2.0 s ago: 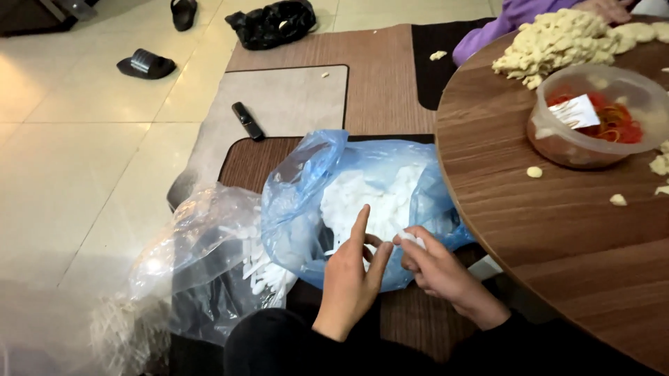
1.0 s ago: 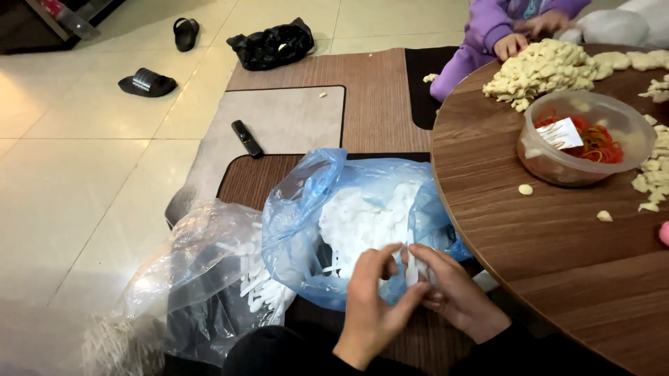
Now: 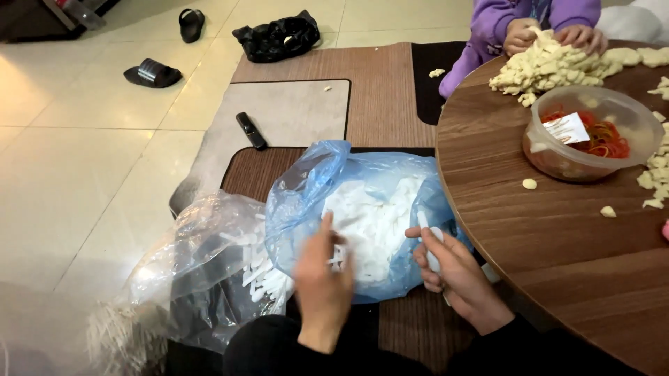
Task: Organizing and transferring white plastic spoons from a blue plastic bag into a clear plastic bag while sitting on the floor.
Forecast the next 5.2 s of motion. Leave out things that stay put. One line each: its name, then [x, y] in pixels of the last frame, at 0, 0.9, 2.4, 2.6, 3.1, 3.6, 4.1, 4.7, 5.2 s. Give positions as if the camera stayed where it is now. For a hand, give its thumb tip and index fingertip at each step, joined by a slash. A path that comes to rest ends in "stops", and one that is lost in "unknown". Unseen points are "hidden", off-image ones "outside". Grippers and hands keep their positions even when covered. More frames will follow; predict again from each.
white plastic spoon: [435, 256] [403, 271] [398, 259] [394, 273] [381, 256] [392, 271] hidden hidden hidden
left hand: [354, 258]/[315, 227] [384, 255]/[369, 232] [400, 267]/[394, 248] [394, 269]/[395, 269] [368, 259]/[376, 252] [374, 277]/[376, 267] [380, 260]/[356, 224] [209, 333]/[221, 338] [241, 258]/[246, 244]
right hand: [425, 233]/[406, 234] [402, 263]/[388, 262] [400, 267]/[391, 272] [397, 277]/[395, 293] [416, 261]/[407, 276] [414, 271]/[406, 279] [428, 259]/[417, 262] [432, 259]/[433, 282] [259, 293]/[243, 297]

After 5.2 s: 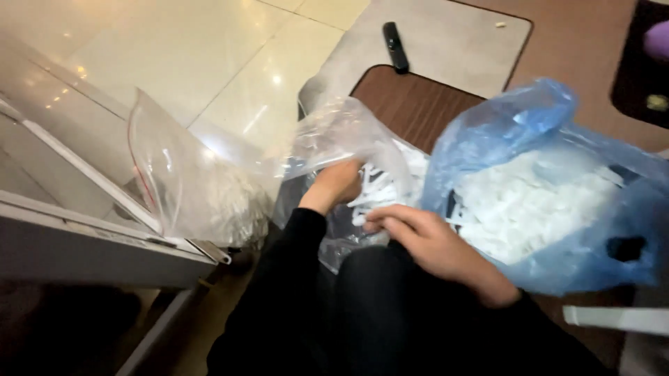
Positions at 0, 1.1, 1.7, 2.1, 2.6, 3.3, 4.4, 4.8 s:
bunch of white plastic spoons: [378, 192] [378, 192] [361, 200] [355, 214] [341, 209] [302, 233] [611, 326] [631, 349]
left hand: [355, 179]/[361, 167] [359, 189]/[361, 183] [349, 187]/[341, 174] [352, 235]/[342, 192] [321, 217]/[334, 197] [300, 259]/[307, 226] outside outside
right hand: [394, 223]/[371, 218] [369, 191]/[391, 141] [369, 204]/[379, 148] [381, 216]/[365, 202] [390, 231]/[372, 219] [404, 262]/[390, 247] [662, 374]/[602, 331] outside/[649, 375]

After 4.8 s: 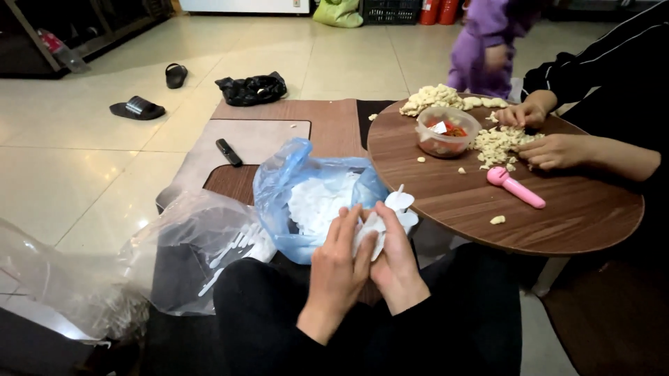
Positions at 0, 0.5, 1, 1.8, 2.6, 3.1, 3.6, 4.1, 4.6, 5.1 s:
bunch of white plastic spoons: [385, 221] [386, 227] [394, 222] [373, 214] [373, 225] [390, 219] [395, 230] [404, 220] [393, 261] [420, 257]
white plastic spoon: hidden hidden hidden hidden hidden hidden hidden hidden [376, 235] [243, 199]
left hand: [372, 240]/[359, 209] [363, 252]/[360, 236] [353, 262]/[356, 249] [364, 210]/[370, 197] [340, 208]/[349, 192] [333, 218]/[370, 210] [347, 215]/[383, 208] [370, 214]/[396, 212] [366, 214]/[382, 221] [217, 230]/[217, 219]
right hand: [380, 207]/[372, 213] [386, 205]/[383, 208] [392, 199]/[391, 194] [379, 205]/[362, 216] [363, 219]/[360, 216] [366, 206]/[375, 203] [366, 230]/[380, 215] [375, 217]/[381, 216] [380, 274]/[369, 261] [410, 248]/[398, 239]

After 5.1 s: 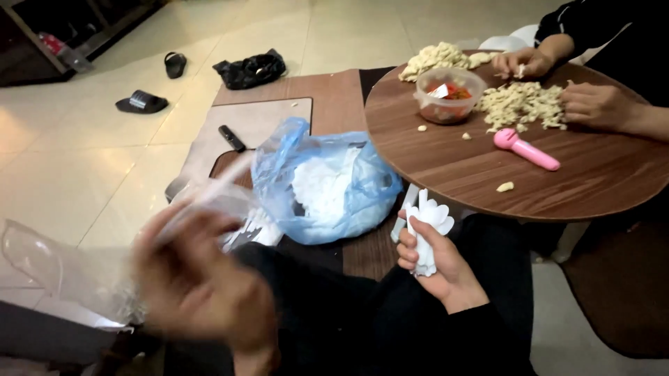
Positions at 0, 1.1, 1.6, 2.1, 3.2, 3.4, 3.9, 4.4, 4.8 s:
bunch of white plastic spoons: [425, 232] [405, 243] [415, 234] [419, 231] [392, 217] [375, 187] [342, 114] [346, 110] [354, 102]
white plastic spoon: hidden [378, 235] [365, 224] [160, 285] hidden hidden hidden hidden hidden
left hand: [189, 224]/[189, 213] [371, 222]/[375, 226] [344, 212]/[350, 213] [171, 307]/[189, 293] [376, 177]/[383, 183] [358, 159]/[360, 168] [330, 105]/[329, 101] [313, 108]/[317, 115] [310, 115]/[306, 106]
right hand: [414, 223]/[401, 215] [390, 241]/[378, 236] [399, 231]/[388, 227] [406, 229]/[400, 219] [382, 225]/[376, 218] [369, 201]/[368, 201] [334, 114]/[335, 125] [333, 115]/[332, 125] [342, 98]/[338, 104]

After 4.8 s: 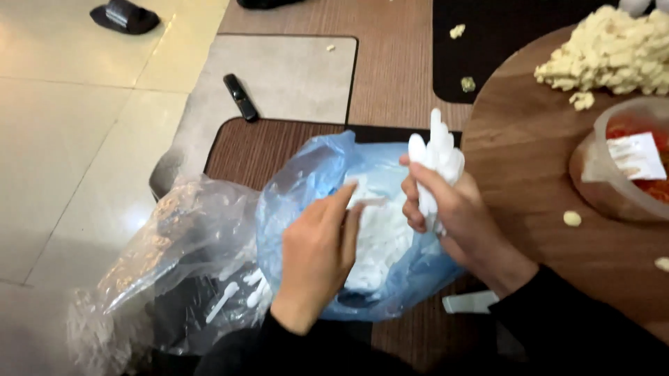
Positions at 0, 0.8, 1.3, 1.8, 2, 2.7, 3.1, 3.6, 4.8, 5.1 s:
bunch of white plastic spoons: [435, 172] [409, 207] [423, 190] [435, 183] [431, 185] [429, 182] [414, 196] [403, 213] [415, 197] [410, 198]
white plastic spoon: hidden hidden [386, 209] [352, 221] hidden hidden hidden hidden hidden hidden
white plastic spoon: hidden hidden hidden [408, 166] [394, 173] [317, 190] hidden hidden hidden hidden
left hand: [354, 207]/[349, 185] [377, 203]/[381, 210] [387, 214]/[385, 201] [328, 200]/[329, 222] [341, 201]/[338, 188] [296, 184]/[314, 186] [329, 198]/[337, 183] [352, 205]/[360, 202] [374, 210]/[376, 194] [372, 214]/[374, 197]
right hand: [415, 164]/[403, 164] [380, 210]/[391, 236] [399, 195]/[409, 220] [414, 163]/[414, 182] [404, 179]/[401, 176] [406, 173]/[404, 180] [397, 188]/[397, 188] [386, 214]/[396, 229] [399, 204]/[400, 209] [387, 199]/[395, 209]

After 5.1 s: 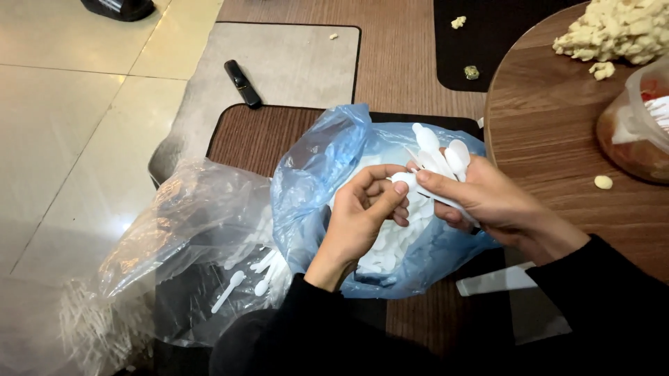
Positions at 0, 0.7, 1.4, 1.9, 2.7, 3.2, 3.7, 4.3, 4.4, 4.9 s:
bunch of white plastic spoons: [443, 169] [460, 162] [441, 180] [448, 168] [453, 163] [451, 163] [447, 154] [426, 154] [417, 161] [369, 189]
white plastic spoon: hidden [432, 143] [371, 170] hidden hidden hidden hidden hidden hidden hidden
white plastic spoon: hidden hidden hidden [419, 172] [397, 167] hidden hidden hidden hidden hidden
white plastic spoon: hidden hidden hidden hidden hidden [420, 172] [413, 185] hidden hidden hidden
left hand: [403, 186]/[402, 171] [357, 176]/[367, 168] [350, 163]/[356, 163] [363, 166]/[361, 147] [359, 165]/[365, 162] [400, 178]/[389, 155] [379, 182]/[382, 184] [384, 200]/[373, 172] [388, 196]/[381, 174] [350, 182]/[334, 154]
right hand: [419, 170]/[425, 182] [447, 154]/[439, 162] [421, 178]/[421, 193] [426, 175]/[423, 187] [440, 145]/[428, 180] [422, 162]/[420, 186] [429, 156]/[420, 178] [419, 168]/[412, 163] [413, 176]/[400, 174] [389, 212]/[379, 175]

